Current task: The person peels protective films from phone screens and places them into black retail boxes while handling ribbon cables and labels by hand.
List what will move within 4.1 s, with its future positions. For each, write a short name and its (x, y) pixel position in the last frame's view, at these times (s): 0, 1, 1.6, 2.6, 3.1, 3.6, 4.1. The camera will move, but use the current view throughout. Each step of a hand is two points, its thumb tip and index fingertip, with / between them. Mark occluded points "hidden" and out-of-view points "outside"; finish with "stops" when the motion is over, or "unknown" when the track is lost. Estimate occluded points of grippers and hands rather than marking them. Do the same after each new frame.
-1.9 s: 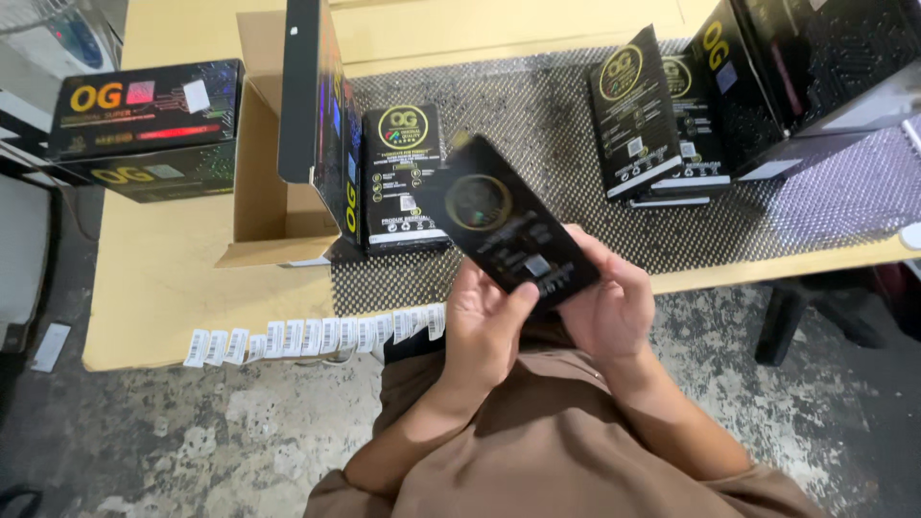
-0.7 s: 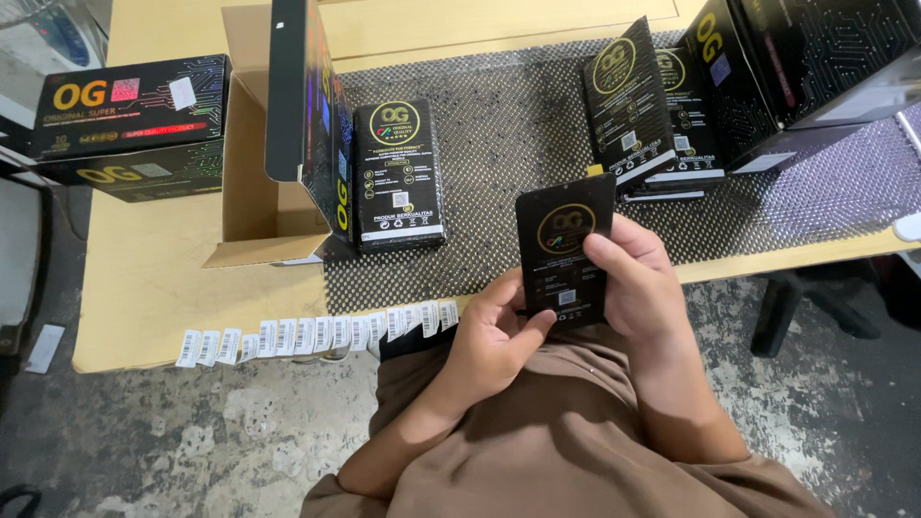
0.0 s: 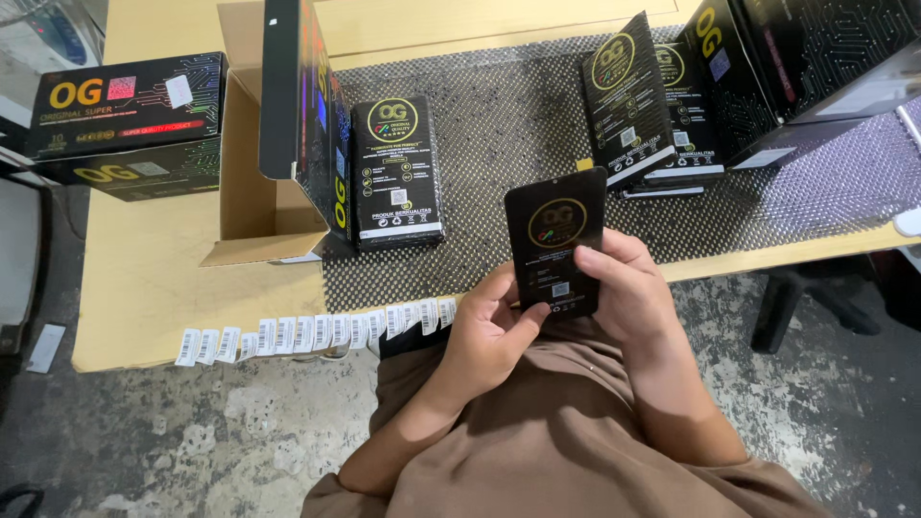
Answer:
phone screen with black OG film and orange ribbon cable: (557, 246) (561, 235) (539, 210) (382, 256) (417, 256) (435, 262) (488, 271)
small white barcode label: (448, 311) (448, 311) (448, 311) hidden hidden hidden (597, 279)
left hand: (542, 305)/(540, 255) (515, 277)/(524, 230) (552, 320)/(522, 227) (422, 375)/(352, 246) (433, 382)/(369, 261) (441, 383)/(387, 269) (494, 365)/(453, 260)
right hand: (581, 256)/(563, 240) (575, 256)/(564, 233) (567, 301)/(528, 248) (513, 374)/(480, 332) (476, 371)/(453, 351) (485, 354)/(473, 346) (576, 282)/(611, 234)

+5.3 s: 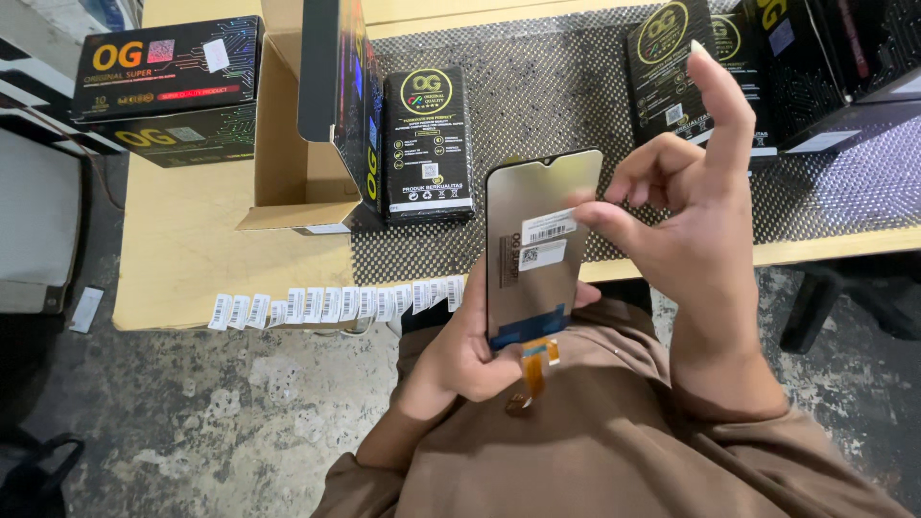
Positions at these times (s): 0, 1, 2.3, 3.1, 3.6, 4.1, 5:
phone screen with black OG film and orange ribbon cable: (538, 250) (558, 254) (680, 231) (784, 241) (792, 233) (779, 237) (580, 169)
black OG retail sleeve: (671, 75) (671, 75) (671, 75) (672, 53) (587, 217) (605, 247) (617, 243)
small white barcode label: (548, 226) (572, 225) hidden hidden hidden hidden hidden
left hand: (554, 353)/(528, 247) (540, 341)/(523, 240) (593, 296)/(662, 214) (701, 181)/(689, 128) (519, 222)/(529, 172) (547, 242)/(574, 213) (590, 246)/(554, 154)
right hand: (564, 206)/(693, 61) (597, 229)/(697, 118) (661, 314)/(678, 222) (759, 263)/(768, 235) (766, 254)/(786, 225) (756, 257)/(771, 234) (576, 217)/(600, 117)

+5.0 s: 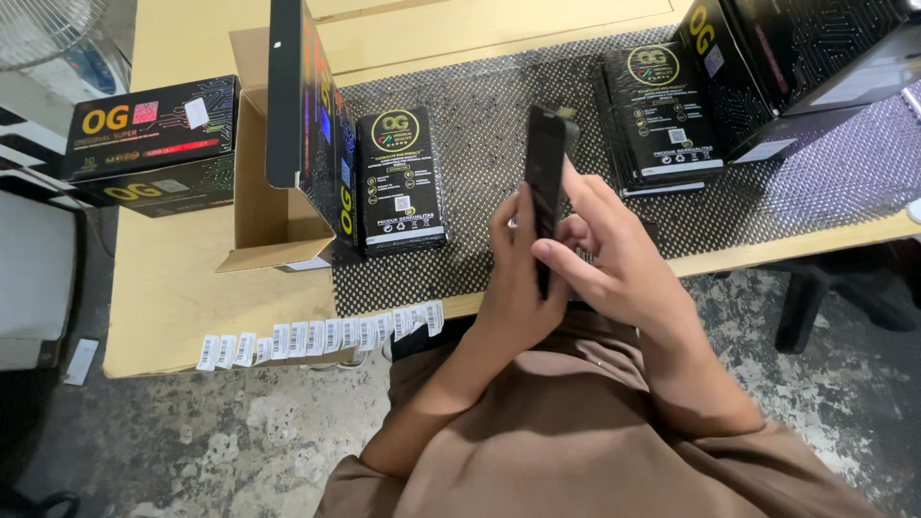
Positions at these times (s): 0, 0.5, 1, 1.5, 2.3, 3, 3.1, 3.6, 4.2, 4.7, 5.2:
phone screen with black OG film and orange ribbon cable: (545, 199) (509, 200) (540, 212) (545, 221) (524, 221) (488, 196) (491, 189) (503, 174) (503, 178) (522, 189) (561, 230)
small white barcode label: hidden hidden hidden hidden (534, 202) (493, 163) (496, 154) (503, 143) (503, 141) (529, 161) (572, 221)
left hand: (564, 268)/(521, 186) (537, 261)/(500, 188) (543, 265)/(533, 202) (545, 273)/(537, 211) (538, 288)/(555, 223) (502, 288)/(535, 216) (508, 277)/(535, 206) (513, 252)/(534, 180) (471, 233)/(517, 174) (557, 287)/(559, 215) (560, 293)/(580, 230)
right hand: (544, 243)/(556, 151) (509, 291)/(536, 198) (540, 225)/(588, 128) (560, 143)/(600, 76) (597, 125)/(603, 84) (533, 171)/(566, 86) (532, 167)/(567, 75) (549, 185)/(563, 123) (527, 264)/(540, 218) (554, 273)/(565, 234) (658, 146)/(638, 142)

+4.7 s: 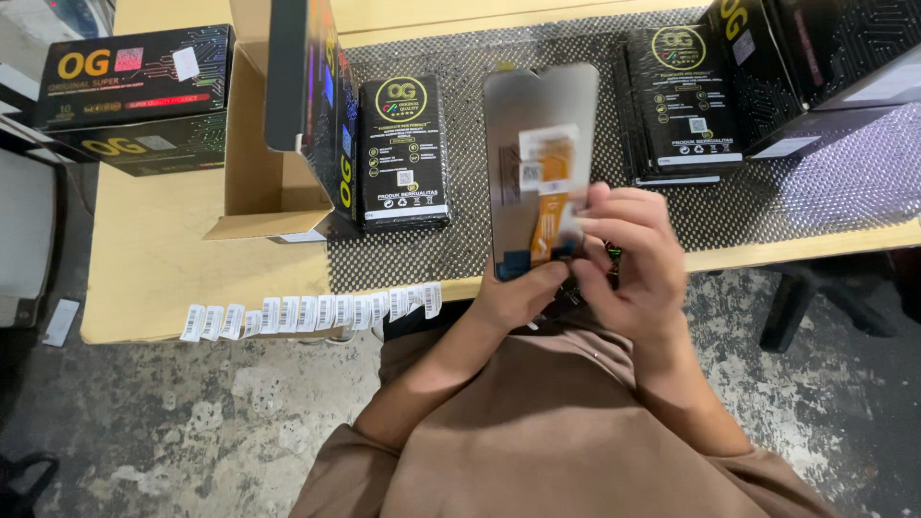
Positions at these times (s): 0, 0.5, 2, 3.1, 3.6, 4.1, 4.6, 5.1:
phone screen with black OG film and orange ribbon cable: (538, 170) (576, 216) (577, 211) (697, 210) (796, 199) (801, 211) (686, 223) (650, 222)
black OG retail sleeve: (593, 268) (593, 268) (593, 268) (593, 268) (572, 245) (606, 282) (604, 283) (593, 274)
small white barcode label: (548, 140) (590, 207) (591, 199) hidden hidden hidden hidden hidden
left hand: (566, 276)/(573, 201) (572, 283)/(596, 218) (571, 279)/(594, 219) (616, 277)/(656, 193) (618, 265)/(599, 179) (633, 322)/(657, 229) (652, 298)/(630, 213) (641, 284)/(608, 192)
right hand: (568, 261)/(583, 220) (700, 130)/(673, 125) (639, 131)/(669, 101) (679, 234)/(677, 208) (773, 225)/(794, 195) (784, 241)/(796, 215) (678, 249)/(665, 220) (668, 310)/(691, 193)

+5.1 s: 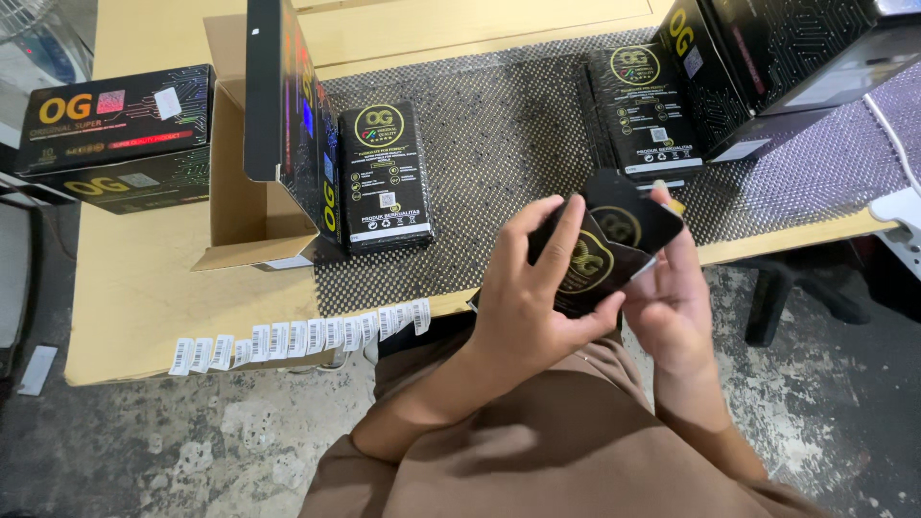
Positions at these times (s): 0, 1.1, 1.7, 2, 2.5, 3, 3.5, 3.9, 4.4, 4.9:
black OG retail sleeve: (561, 276) (653, 105) (632, 109) (639, 104) (631, 104) stops
black OG retail sleeve: (386, 173) (386, 173) (409, 182) (415, 191) (416, 191) (422, 201) (525, 253) (530, 273) (567, 287) (527, 254)
left hand: (617, 286)/(577, 201) (481, 263)/(440, 208) (468, 260)/(438, 210) (443, 251)/(441, 213) (452, 243)/(416, 201) (451, 253)/(419, 212) (485, 300)/(503, 204) (492, 314)/(530, 229) (501, 299)/(578, 266) (499, 294)/(524, 230)
right hand: (645, 309)/(657, 198) (659, 141)/(688, 101) (608, 166)/(668, 109) (594, 170)/(678, 103) (593, 182)/(661, 109) (632, 203)/(695, 129) (622, 257)/(605, 252) (625, 275)/(622, 272) (618, 295)/(605, 289) (733, 251)/(687, 250)

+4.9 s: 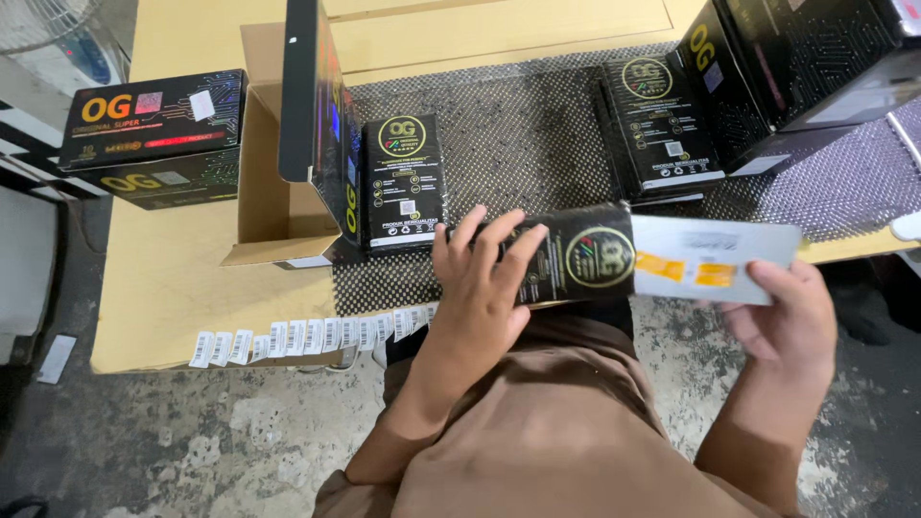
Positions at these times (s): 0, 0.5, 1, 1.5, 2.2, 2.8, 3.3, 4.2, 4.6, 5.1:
black OG retail sleeve: (544, 259) (553, 216) (545, 160) (569, 132) (618, 114) stops
phone screen with silver back and orange ribbon cable: (705, 259) (774, 249) (735, 261) (712, 265) (724, 270) (630, 252) (505, 171) (497, 204) (496, 200) (488, 201)
left hand: (513, 299)/(542, 235) (568, 267)/(538, 243) (584, 188)/(526, 175) (584, 199)/(563, 146) (634, 210)/(624, 128) (587, 300)/(616, 233) (509, 313)/(501, 204) (499, 270)/(488, 207) (527, 271)/(493, 201) (524, 276)/(485, 205)
right hand: (750, 263)/(704, 260) (842, 263)/(789, 258) (802, 260)/(769, 241) (779, 260)/(740, 240) (797, 266)/(757, 239) (646, 189)/(670, 221) (592, 238)/(580, 256) (527, 306)/(535, 339) (532, 307)/(545, 329) (505, 315)/(509, 307)

